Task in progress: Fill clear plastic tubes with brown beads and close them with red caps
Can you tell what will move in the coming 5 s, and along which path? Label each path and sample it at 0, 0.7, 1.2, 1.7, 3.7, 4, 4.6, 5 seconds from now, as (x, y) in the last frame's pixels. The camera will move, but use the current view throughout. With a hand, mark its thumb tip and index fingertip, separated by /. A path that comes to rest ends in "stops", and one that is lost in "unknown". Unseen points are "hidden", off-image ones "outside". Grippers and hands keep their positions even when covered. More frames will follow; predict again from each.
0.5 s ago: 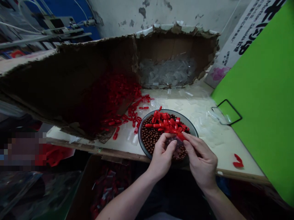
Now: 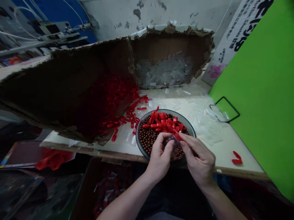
clear plastic tube: (175, 142) (173, 141) (174, 148) (174, 153) hidden hidden hidden hidden
red cap: (177, 136) (177, 137) (180, 144) (181, 151) hidden hidden hidden hidden
clear plastic tube: hidden hidden hidden hidden (170, 142) (168, 142) (164, 140) (165, 136)
left hand: (174, 140)/(173, 138) (174, 136)/(173, 137) (176, 141)/(172, 144) (179, 146)/(174, 152) (106, 169)/(99, 166) (110, 166)/(107, 162) (110, 155)/(107, 150) (163, 146)/(161, 132)
right hand: (182, 144)/(179, 134) (183, 121)/(172, 121) (168, 121)/(162, 122) (171, 125)/(161, 135) (173, 144)/(171, 144) (169, 146)/(167, 148) (162, 146)/(159, 141) (164, 142)/(162, 131)

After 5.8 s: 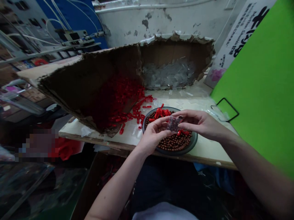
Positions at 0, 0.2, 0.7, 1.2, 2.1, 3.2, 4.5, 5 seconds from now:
clear plastic tube: (174, 123) (173, 123) (165, 121) (158, 120) (165, 120) (168, 129) (176, 139) (126, 141)
red cap: hidden hidden hidden hidden (183, 127) (172, 126) (183, 136) (127, 134)
left hand: (174, 133)/(174, 118) (174, 131)/(173, 118) (163, 125)/(163, 118) (157, 118)/(157, 118) (162, 121)/(164, 117) (168, 127)/(170, 125) (180, 132)/(177, 138) (125, 134)/(125, 135)
right hand: (179, 126)/(172, 116) (180, 125)/(173, 115) (176, 120)/(174, 121) (178, 126)/(180, 125) (185, 127)/(183, 126) (172, 127)/(169, 125) (183, 110)/(167, 111) (202, 113)/(199, 112)

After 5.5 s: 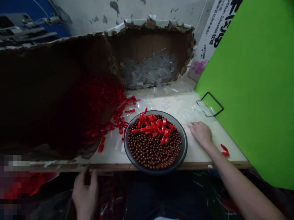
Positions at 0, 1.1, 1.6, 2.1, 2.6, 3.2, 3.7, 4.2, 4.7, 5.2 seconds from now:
clear plastic tube: hidden (164, 150) (153, 147) (154, 142) (154, 149) (143, 141) (142, 140) (140, 143) (153, 145) (153, 137)
red cap: hidden hidden hidden hidden hidden hidden hidden hidden (169, 130) (163, 132)
left hand: (96, 169)/(91, 163) (138, 144)/(142, 133) (139, 147)/(147, 136) (151, 149)/(152, 135) (152, 154)/(155, 139) (144, 152)/(142, 134) (145, 151)/(141, 132) (140, 149)/(139, 139) (154, 145)/(156, 141) (153, 136)/(154, 133)
right hand: (191, 125)/(191, 124) (165, 150)/(169, 151) (153, 148)/(149, 147) (155, 146)/(151, 141) (160, 155)/(154, 145) (159, 152)/(157, 152) (165, 142)/(160, 139) (165, 137)/(161, 136) (169, 126)/(166, 120) (167, 128)/(167, 128)

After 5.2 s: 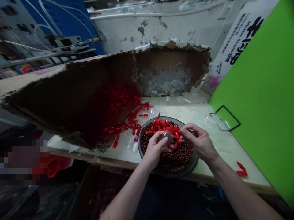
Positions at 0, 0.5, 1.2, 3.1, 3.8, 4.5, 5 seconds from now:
red cap: (177, 135) (172, 133) (171, 134) hidden hidden hidden hidden
clear plastic tube: hidden hidden hidden (187, 145) (165, 146) (167, 140) (163, 140)
left hand: (168, 137)/(169, 135) (168, 133)/(170, 132) (169, 134)/(171, 134) (102, 171)/(91, 164) (154, 146)/(157, 139) (167, 148)/(168, 135) (166, 147)/(163, 135)
right hand: (182, 131)/(182, 132) (177, 138)/(172, 128) (177, 140)/(171, 130) (189, 149)/(184, 142) (163, 149)/(161, 148) (168, 145)/(166, 139) (167, 160)/(163, 159)

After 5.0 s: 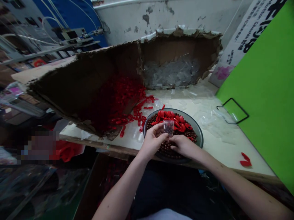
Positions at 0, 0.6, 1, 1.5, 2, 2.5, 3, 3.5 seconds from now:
clear plastic tube: (169, 128) (170, 133) (173, 133) (166, 128) (170, 135) (174, 137) (174, 136) (176, 140)
red cap: hidden hidden hidden hidden (185, 130) (178, 133) (180, 135) (181, 135)
left hand: (171, 134)/(168, 124) (173, 139)/(173, 129) (175, 140)/(174, 130) (168, 133)/(167, 126) (169, 133)/(171, 133) (176, 135)/(178, 137) stops
right hand: (171, 148)/(167, 147) (176, 127)/(172, 121) (181, 124)/(174, 121) (186, 140)/(185, 140) (183, 126)/(183, 124) (177, 133)/(179, 133) (177, 131)/(177, 133) (180, 110)/(174, 114)

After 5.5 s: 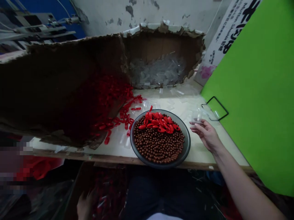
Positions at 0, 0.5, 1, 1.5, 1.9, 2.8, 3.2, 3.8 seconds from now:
clear plastic tube: (197, 123) (174, 143) (175, 141) (156, 140) (162, 138) (166, 133) (161, 131) (159, 125)
clear plastic tube: (198, 116) (169, 134) (119, 141) (120, 143) (147, 123) (156, 141) (155, 145) (155, 140)
left hand: (95, 185)/(90, 188) (150, 142)/(151, 135) (119, 131)/(120, 132) (118, 136)/(120, 133) (147, 126)/(148, 123) (157, 134)/(162, 129) (160, 133)/(161, 130) (154, 124)/(159, 124)
right hand: (194, 124)/(193, 120) (174, 145)/(169, 139) (177, 140)/(175, 142) (157, 144)/(154, 141) (164, 142)/(161, 135) (164, 138)/(164, 124) (175, 129)/(173, 119) (185, 126)/(184, 123)

